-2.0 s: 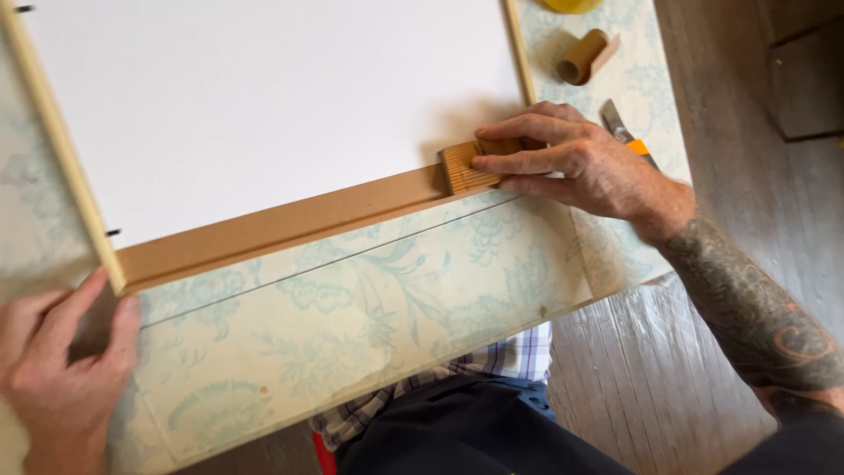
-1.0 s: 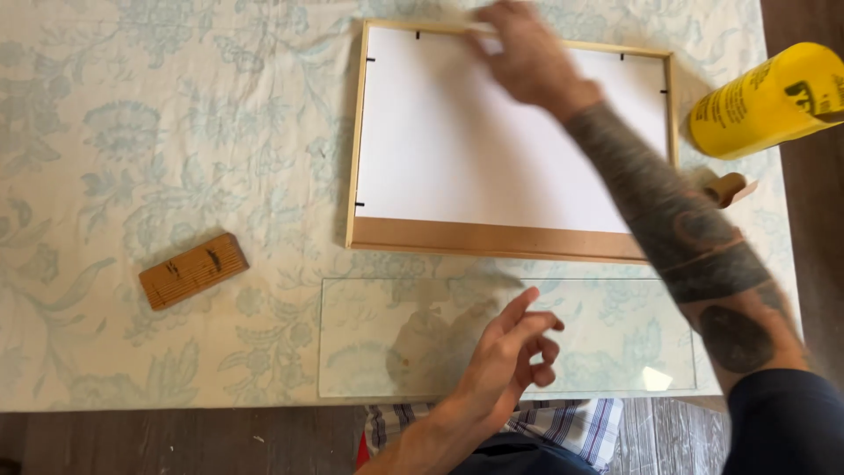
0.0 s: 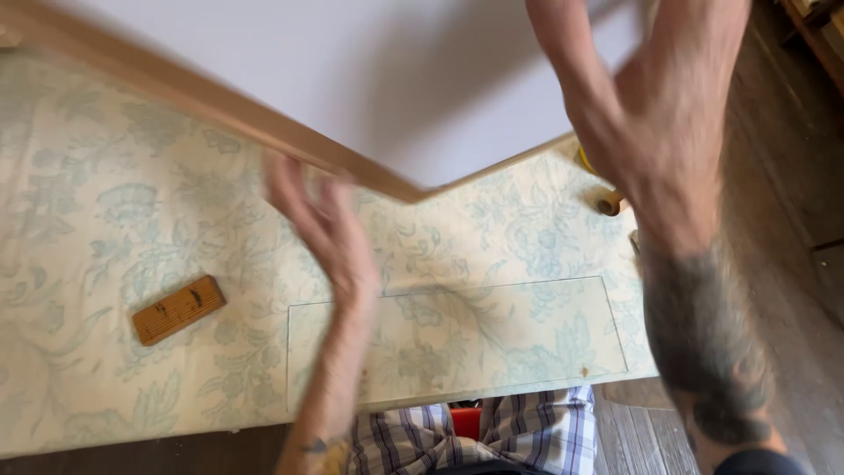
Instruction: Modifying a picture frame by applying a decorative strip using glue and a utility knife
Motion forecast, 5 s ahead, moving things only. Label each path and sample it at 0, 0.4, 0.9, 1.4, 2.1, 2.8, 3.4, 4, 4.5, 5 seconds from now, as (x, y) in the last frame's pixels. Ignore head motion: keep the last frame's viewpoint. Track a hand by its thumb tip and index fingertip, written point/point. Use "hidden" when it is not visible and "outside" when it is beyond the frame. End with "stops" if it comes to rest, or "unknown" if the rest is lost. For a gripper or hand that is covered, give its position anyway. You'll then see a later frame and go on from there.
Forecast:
wooden picture frame with white backing: (436, 174) (431, 172) (426, 168) (425, 179) (424, 193) stops
roll of brown paper tape: (611, 203) (611, 203) (611, 203) (611, 203) (611, 203) (611, 203) (599, 249) (585, 302) (529, 314) (540, 305)

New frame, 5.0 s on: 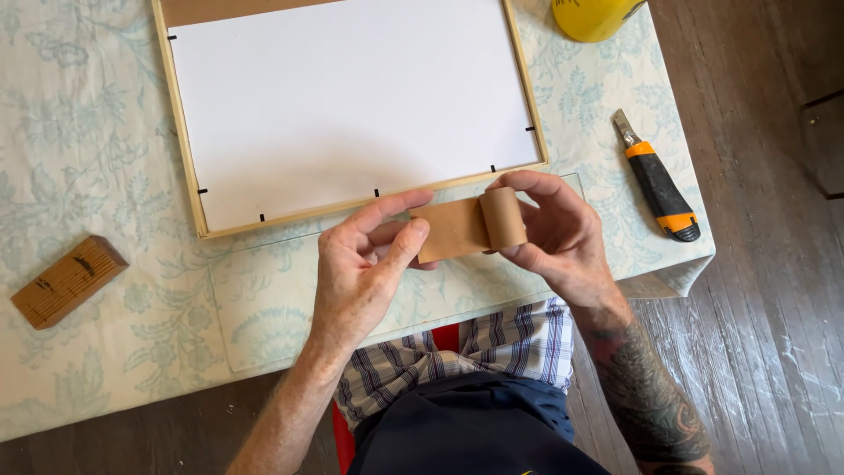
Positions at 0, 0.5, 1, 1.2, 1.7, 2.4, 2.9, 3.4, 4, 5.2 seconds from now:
roll of brown paper tape: (501, 219) (544, 204) (612, 197) (630, 194) (605, 181) (564, 219) (545, 219) (567, 266) (547, 259) (522, 250)
left hand: (422, 229)/(428, 196) (435, 239)/(442, 203) (381, 244)/(382, 210) (339, 243)/(337, 208) (293, 259)/(297, 233) (326, 281)/(332, 235) (546, 228)/(541, 205) (591, 254)/(587, 256) (576, 255)/(576, 257) (519, 243)/(523, 239)
right hand: (501, 245)/(509, 178) (560, 227)/(556, 163) (642, 220)/(650, 152) (660, 218)/(667, 150) (637, 200)/(648, 142) (584, 193)/(587, 165) (567, 204)/(581, 193) (580, 266)/(624, 226) (576, 268)/(576, 212) (569, 233)/(540, 196)

